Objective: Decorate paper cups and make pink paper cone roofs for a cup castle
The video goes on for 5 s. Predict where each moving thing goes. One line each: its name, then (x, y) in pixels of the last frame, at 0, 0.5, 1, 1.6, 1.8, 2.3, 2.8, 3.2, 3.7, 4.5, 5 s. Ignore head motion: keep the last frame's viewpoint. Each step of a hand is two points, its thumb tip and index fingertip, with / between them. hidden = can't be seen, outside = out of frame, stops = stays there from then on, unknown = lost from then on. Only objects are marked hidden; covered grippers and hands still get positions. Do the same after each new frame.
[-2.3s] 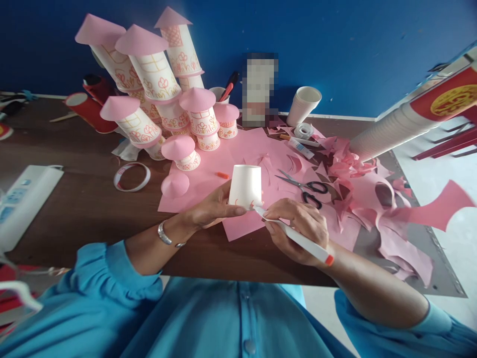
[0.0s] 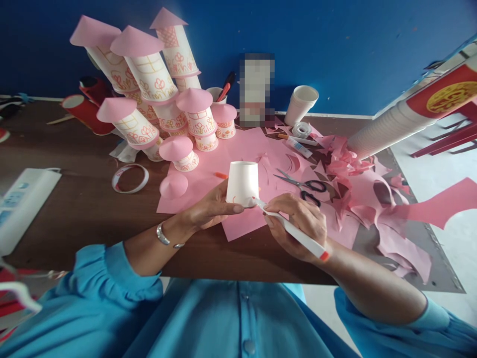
white marker with red end: (291, 230) (293, 232) (297, 223) (296, 232) (293, 234) (291, 232) (292, 236) (298, 221) (295, 230) (290, 236) (287, 237)
left hand: (245, 210)/(252, 190) (245, 211)/(255, 190) (241, 200)/(255, 185) (243, 213)/(254, 188) (244, 213)/(253, 188) (245, 215)/(253, 192) (247, 214)/(254, 192) (242, 208)/(256, 180) (247, 214)/(255, 197) stops
right hand: (268, 212)/(266, 214) (269, 216)/(265, 219) (273, 210)/(271, 205) (271, 217)/(267, 215) (268, 218)/(266, 218) (268, 215)/(266, 216) (268, 218)/(264, 223) (275, 209)/(274, 202) (271, 218)/(271, 210) (266, 218)/(265, 219) (263, 220)/(261, 223)

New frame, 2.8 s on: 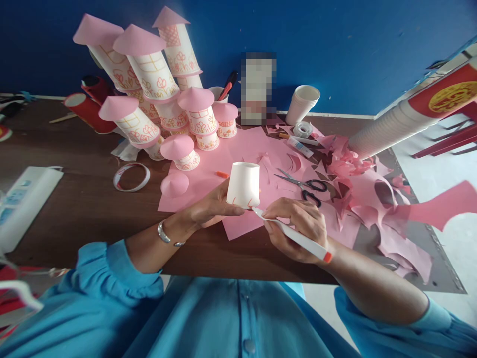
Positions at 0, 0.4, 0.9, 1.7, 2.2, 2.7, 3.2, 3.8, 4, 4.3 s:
white marker with red end: (293, 235) (299, 220) (296, 228) (291, 235) (288, 236) (301, 232) (296, 234) stops
left hand: (248, 213)/(254, 191) (243, 206)/(256, 179) (247, 213)/(256, 196) (251, 214)/(253, 193) (251, 215)/(254, 194) (248, 214)/(253, 194) (248, 215)/(257, 184) (247, 214)/(255, 191) stops
right hand: (269, 217)/(265, 222) (276, 208)/(275, 201) (272, 217)/(272, 209) (267, 216)/(265, 218) (263, 219)/(262, 222) (275, 218)/(273, 218) (273, 217)/(268, 216) stops

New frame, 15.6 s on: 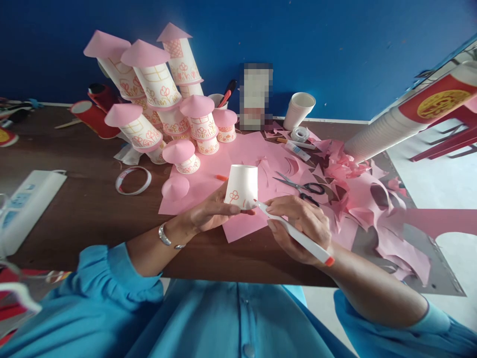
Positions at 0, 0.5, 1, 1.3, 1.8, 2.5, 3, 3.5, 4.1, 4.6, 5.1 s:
left hand: (241, 210)/(253, 187) (244, 214)/(255, 197) (243, 212)/(255, 199) (246, 216)/(255, 204) (246, 220)/(255, 204) (248, 220)/(256, 202) (247, 221)/(255, 203) (247, 221)/(256, 201) (249, 223)/(256, 203) (246, 222)/(257, 200) (246, 222)/(258, 199)
right hand: (271, 217)/(268, 215) (266, 221)/(262, 219) (269, 217)/(264, 214) (268, 222)/(263, 220) (269, 218)/(263, 219) (267, 216)/(263, 219) (268, 217)/(264, 219) (267, 219)/(261, 220) stops

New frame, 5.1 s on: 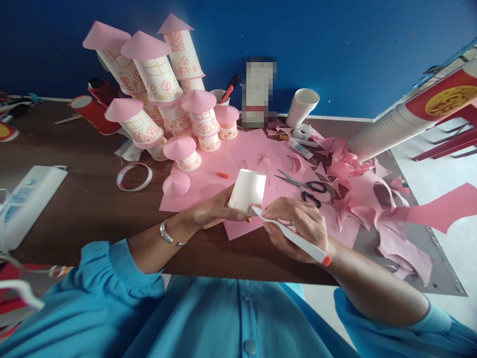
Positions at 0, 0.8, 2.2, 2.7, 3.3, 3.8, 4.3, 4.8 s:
left hand: (247, 220)/(260, 197) (245, 223)/(260, 199) (246, 221)/(257, 206) (246, 220)/(257, 206) (246, 219)/(258, 202) (245, 219)/(257, 206) (246, 219)/(256, 204) (248, 221)/(259, 201)

